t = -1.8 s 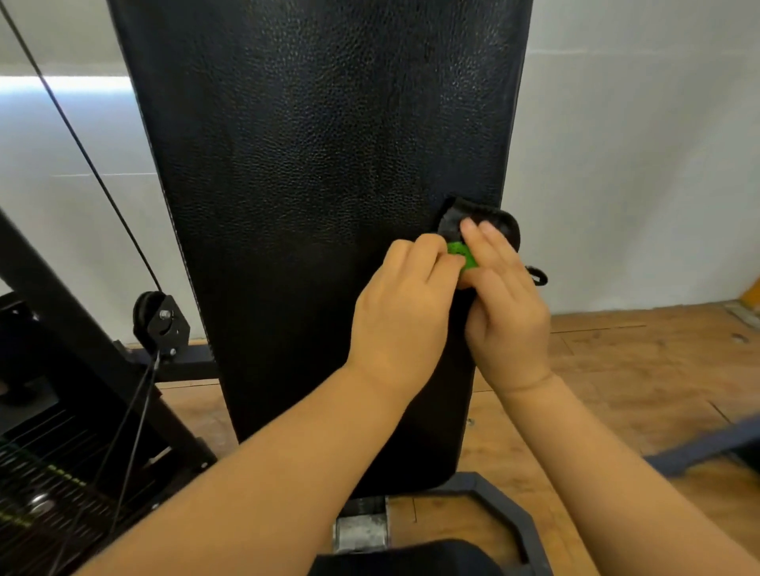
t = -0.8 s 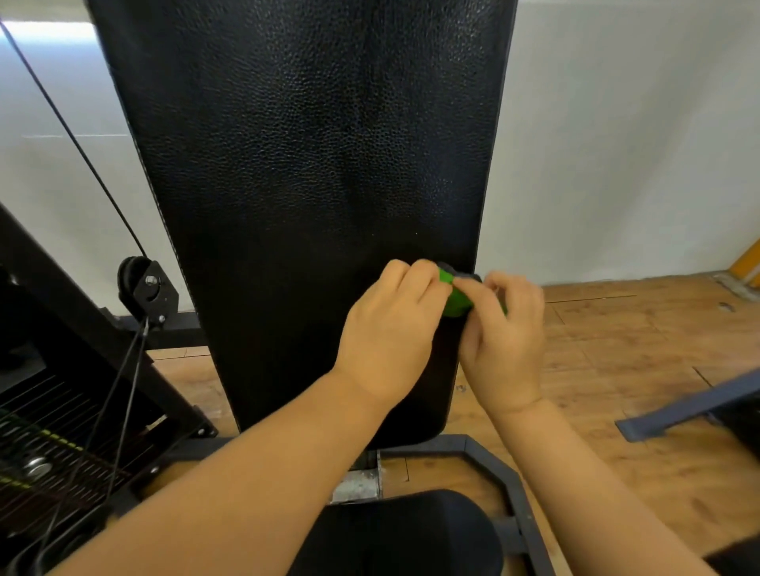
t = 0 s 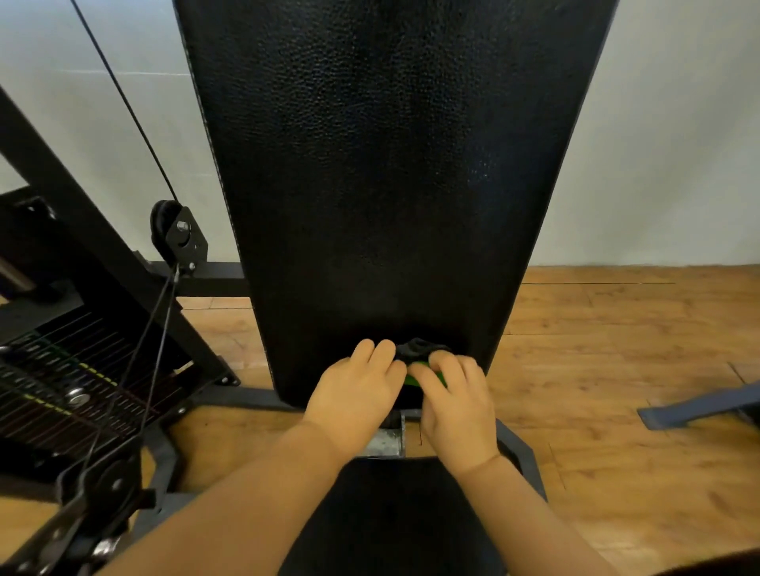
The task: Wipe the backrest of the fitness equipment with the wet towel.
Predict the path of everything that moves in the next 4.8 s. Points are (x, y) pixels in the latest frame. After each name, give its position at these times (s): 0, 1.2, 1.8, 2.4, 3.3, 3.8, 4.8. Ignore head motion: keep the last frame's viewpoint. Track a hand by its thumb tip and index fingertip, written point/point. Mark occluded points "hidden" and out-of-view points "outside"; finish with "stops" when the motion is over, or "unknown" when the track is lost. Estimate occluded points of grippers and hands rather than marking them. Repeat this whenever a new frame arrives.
green and dark gray towel: (418, 366) (298, 341) (289, 370) (378, 396) (483, 307) (427, 283) hidden
left hand: (365, 409)/(386, 386) (275, 370)/(279, 360) (263, 410)/(266, 394) (348, 465)/(355, 446) (449, 343)/(457, 332) (404, 318)/(411, 295) unknown
right hand: (430, 381)/(415, 358) (316, 352)/(300, 333) (293, 401)/(279, 379) (391, 421)/(377, 404) (501, 318)/(481, 301) (444, 314)/(428, 278) unknown

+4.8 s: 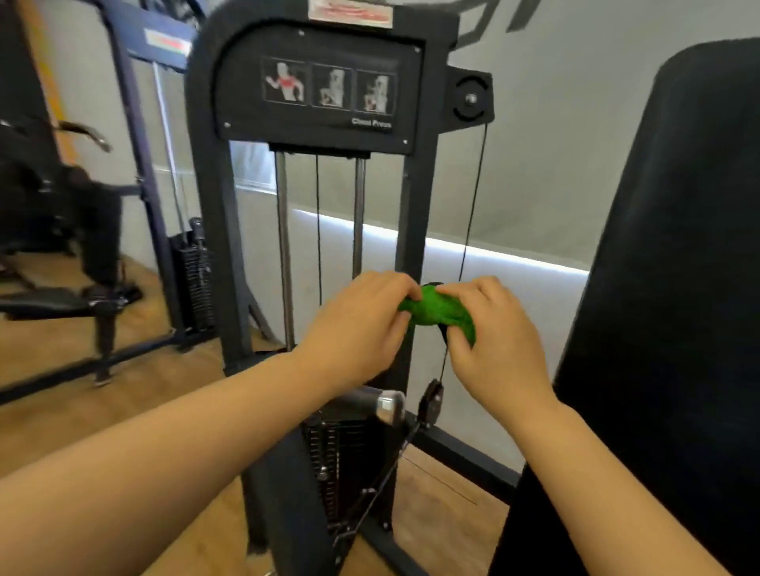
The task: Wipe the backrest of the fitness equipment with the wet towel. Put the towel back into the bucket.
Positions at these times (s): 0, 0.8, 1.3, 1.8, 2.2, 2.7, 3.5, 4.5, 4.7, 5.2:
green and dark gray towel: (436, 310) outside hidden hidden hidden outside outside outside outside outside
right hand: (446, 322)/(434, 290) outside unknown

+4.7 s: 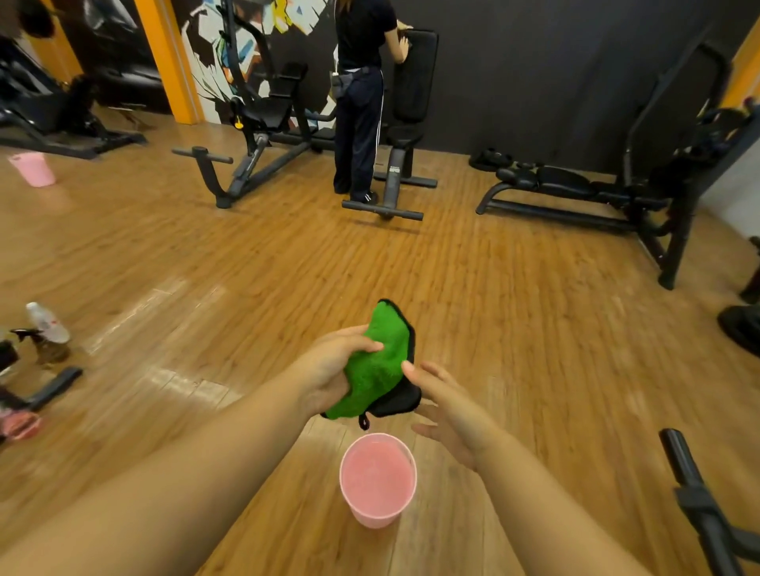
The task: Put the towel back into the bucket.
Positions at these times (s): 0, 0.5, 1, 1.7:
green and dark gray towel: (380, 365) (385, 417) (377, 485) (373, 503)
left hand: (381, 351)/(393, 333) (372, 405)/(376, 393) (364, 477)/(370, 466) (358, 500)/(359, 487)
right hand: (397, 368)/(403, 363) (402, 432)/(409, 417) (389, 493)/(389, 474) (382, 513)/(389, 492)

